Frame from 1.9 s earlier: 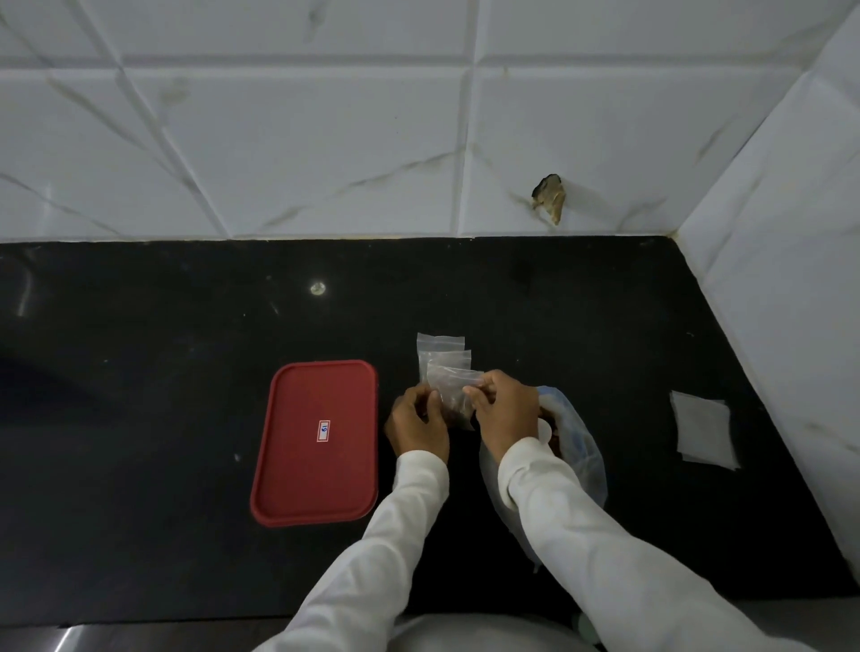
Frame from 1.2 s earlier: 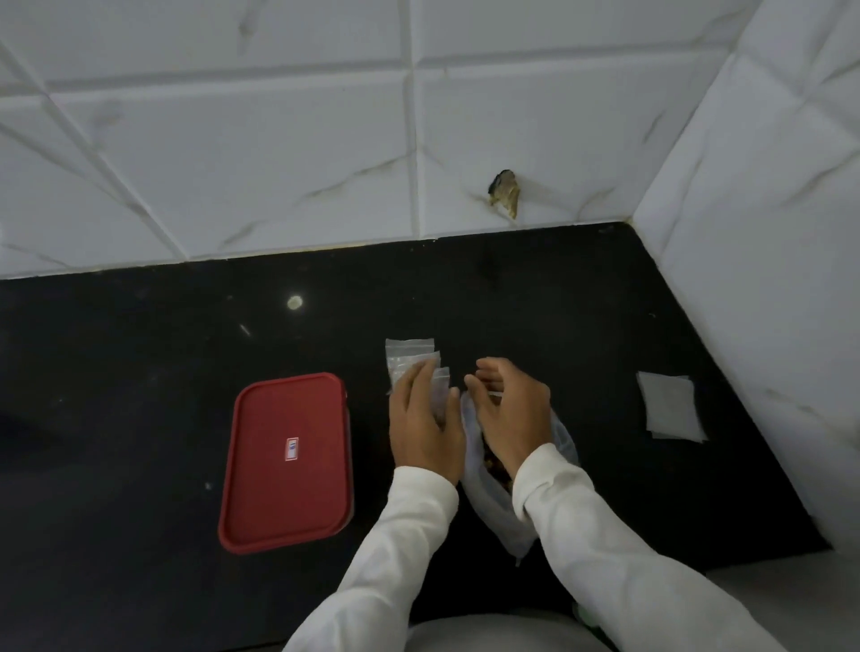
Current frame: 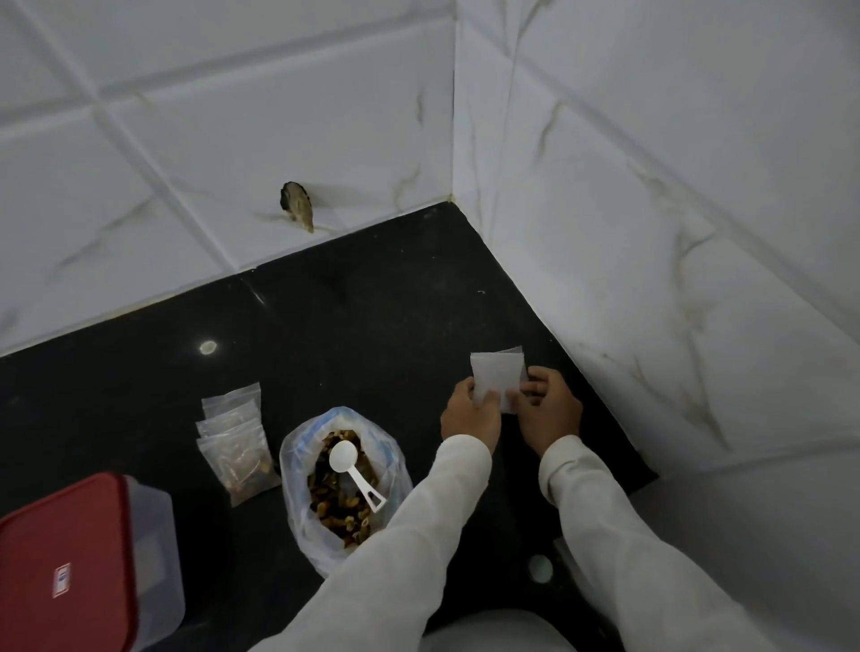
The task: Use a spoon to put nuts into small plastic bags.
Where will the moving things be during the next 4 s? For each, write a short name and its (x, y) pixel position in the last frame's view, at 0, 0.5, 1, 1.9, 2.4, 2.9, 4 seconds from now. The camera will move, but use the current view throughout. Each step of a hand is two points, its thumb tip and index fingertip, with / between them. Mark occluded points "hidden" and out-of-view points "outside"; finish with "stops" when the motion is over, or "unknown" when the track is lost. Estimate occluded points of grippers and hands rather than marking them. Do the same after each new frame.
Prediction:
small clear zip bag: (497, 379) (439, 398) (265, 507) (172, 554) (186, 545) (230, 522) (227, 512)
left hand: (492, 388)/(473, 375) (408, 393)/(407, 391) (236, 491)/(218, 503) (189, 518)/(205, 508) (215, 524)/(214, 518) (225, 517)/(205, 525) (187, 475)/(225, 444)
right hand: (511, 392)/(529, 372) (450, 412)/(456, 402) (291, 493)/(297, 488) (176, 550)/(182, 531) (207, 534)/(206, 540) (263, 492)/(276, 492) (234, 508)/(225, 467)

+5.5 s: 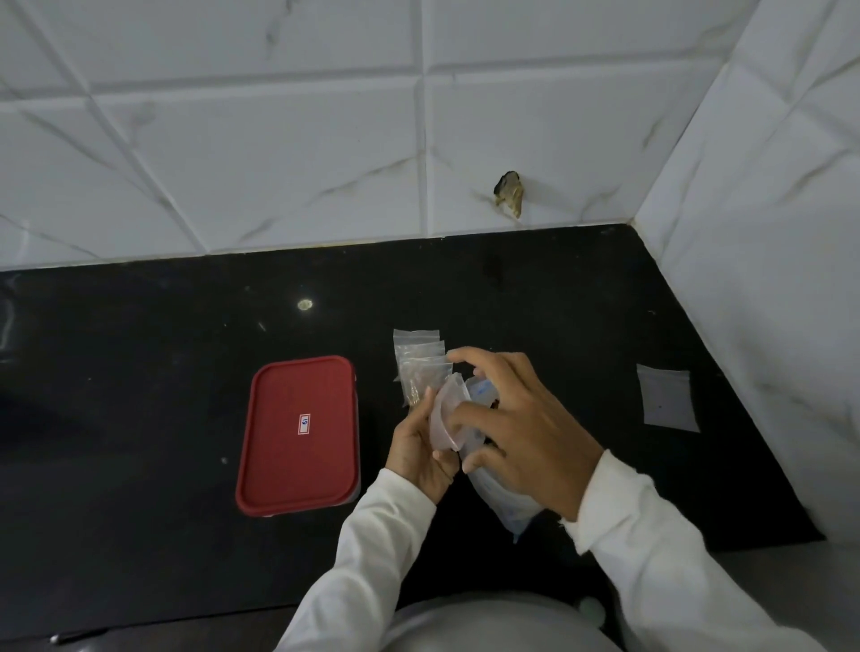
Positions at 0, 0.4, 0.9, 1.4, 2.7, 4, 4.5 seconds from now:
small clear zip bag: (450, 415) (444, 420) (445, 423) (440, 438) (465, 425) (463, 418) (465, 417)
white plastic measuring spoon: (514, 416) (514, 416) (514, 423) (505, 441) (514, 439) (483, 401) (477, 404)
left hand: (435, 391)/(473, 396) (445, 395)/(461, 397) (447, 407)/(462, 407) (447, 414)/(470, 417) (457, 407)/(477, 412) (451, 391)/(467, 397) (455, 390)/(487, 397)
right hand: (453, 456)/(439, 408) (552, 418)/(552, 410) (517, 438)/(513, 422) (520, 467)/(506, 449) (532, 439)/(516, 433) (483, 436)/(502, 417) (488, 430)/(488, 415)

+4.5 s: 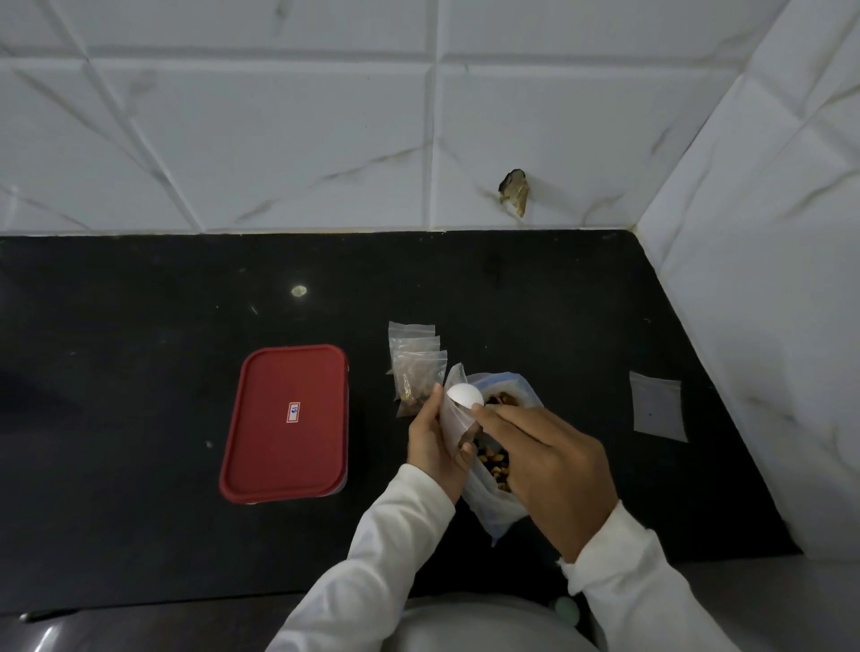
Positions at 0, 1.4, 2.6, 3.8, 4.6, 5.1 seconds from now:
white plastic measuring spoon: (472, 402) (488, 419) (491, 395) (521, 409) (489, 416) (467, 391)
left hand: (449, 387)/(480, 395) (430, 385)/(445, 388) (435, 389)/(457, 396) (433, 396)/(447, 395) (454, 395)/(461, 398) (439, 385)/(467, 383)
right hand: (480, 429)/(481, 414) (506, 428)/(490, 410) (478, 434)/(475, 414) (542, 420)/(528, 406) (499, 415)/(488, 405) (482, 448)/(471, 411)

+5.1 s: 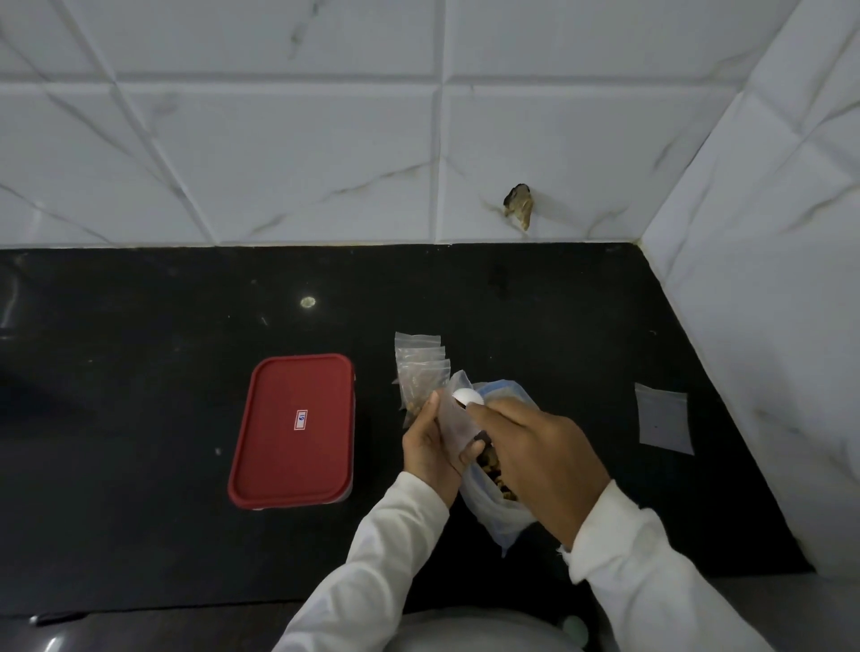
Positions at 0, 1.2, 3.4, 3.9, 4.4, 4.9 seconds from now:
white plastic measuring spoon: (472, 401) (509, 422) (464, 411) (504, 396) (499, 454) (527, 457)
left hand: (444, 394)/(472, 393) (435, 406)/(455, 406) (443, 396)/(470, 398) (450, 393)/(476, 393) (448, 393)/(456, 388) (471, 400)/(462, 402)
right hand: (486, 457)/(475, 420) (508, 459)/(501, 423) (472, 452)/(472, 427) (526, 411)/(512, 393) (512, 459)/(507, 450) (496, 427)/(494, 420)

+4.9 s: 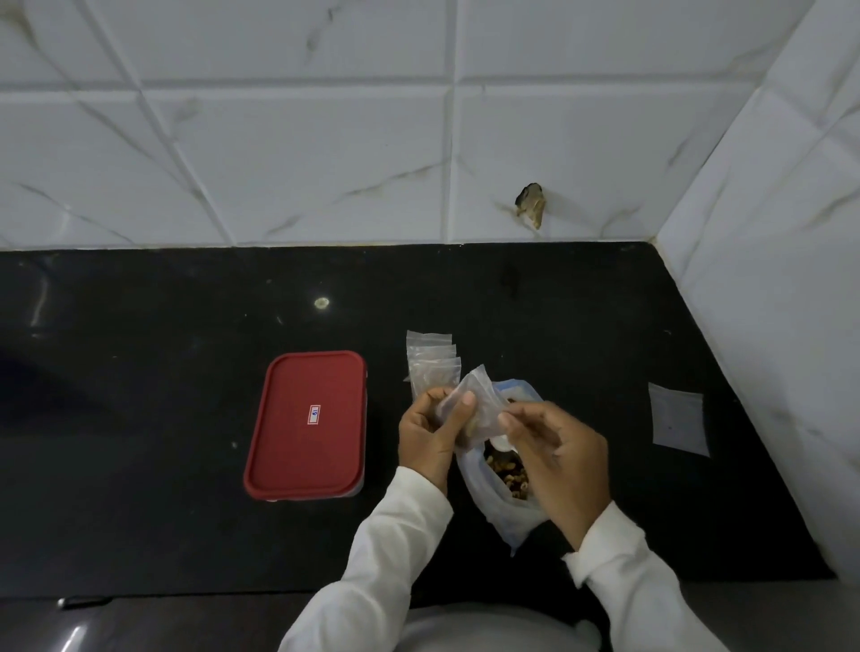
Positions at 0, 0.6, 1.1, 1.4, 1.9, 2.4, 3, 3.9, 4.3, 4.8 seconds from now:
small clear zip bag: (474, 407) (471, 429) (469, 438) (461, 436) (449, 436) (435, 432) (435, 409) stops
left hand: (480, 395)/(471, 398) (479, 408)/(477, 403) (476, 411)/(474, 409) (449, 405)/(458, 407) (425, 404)/(440, 417) (435, 405)/(437, 404) (412, 397)/(417, 391) (539, 391)/(541, 371) (678, 403)/(665, 387) (667, 414)/(651, 395)
right hand: (505, 423)/(504, 415) (490, 403)/(505, 373) (489, 409)/(517, 381) (479, 408)/(498, 383) (474, 408)/(479, 391) (450, 412)/(452, 417) (458, 397)/(459, 395) (551, 398)/(553, 391) (700, 425)/(705, 416) (676, 430)/(702, 415)

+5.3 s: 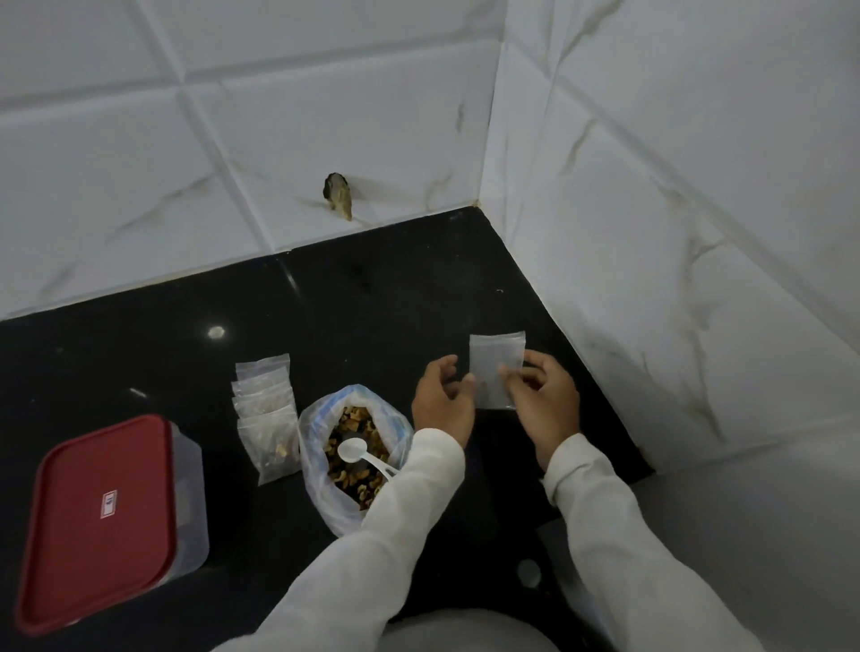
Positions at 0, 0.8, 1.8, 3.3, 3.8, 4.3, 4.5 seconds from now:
small clear zip bag: (496, 370) (255, 454) (263, 459) (266, 484) (275, 466) (275, 453) (279, 455)
left hand: (468, 376)/(452, 354) (246, 424)/(225, 416) (244, 468)/(242, 468) (262, 471)/(263, 468) (264, 463)/(262, 462) (254, 460)/(259, 464) (265, 459)/(270, 461)
right hand: (501, 366)/(517, 350) (279, 431)/(281, 432) (242, 495)/(245, 496) (255, 485)/(260, 471) (280, 468)/(293, 457) (298, 435)/(304, 442) (290, 445)/(301, 440)

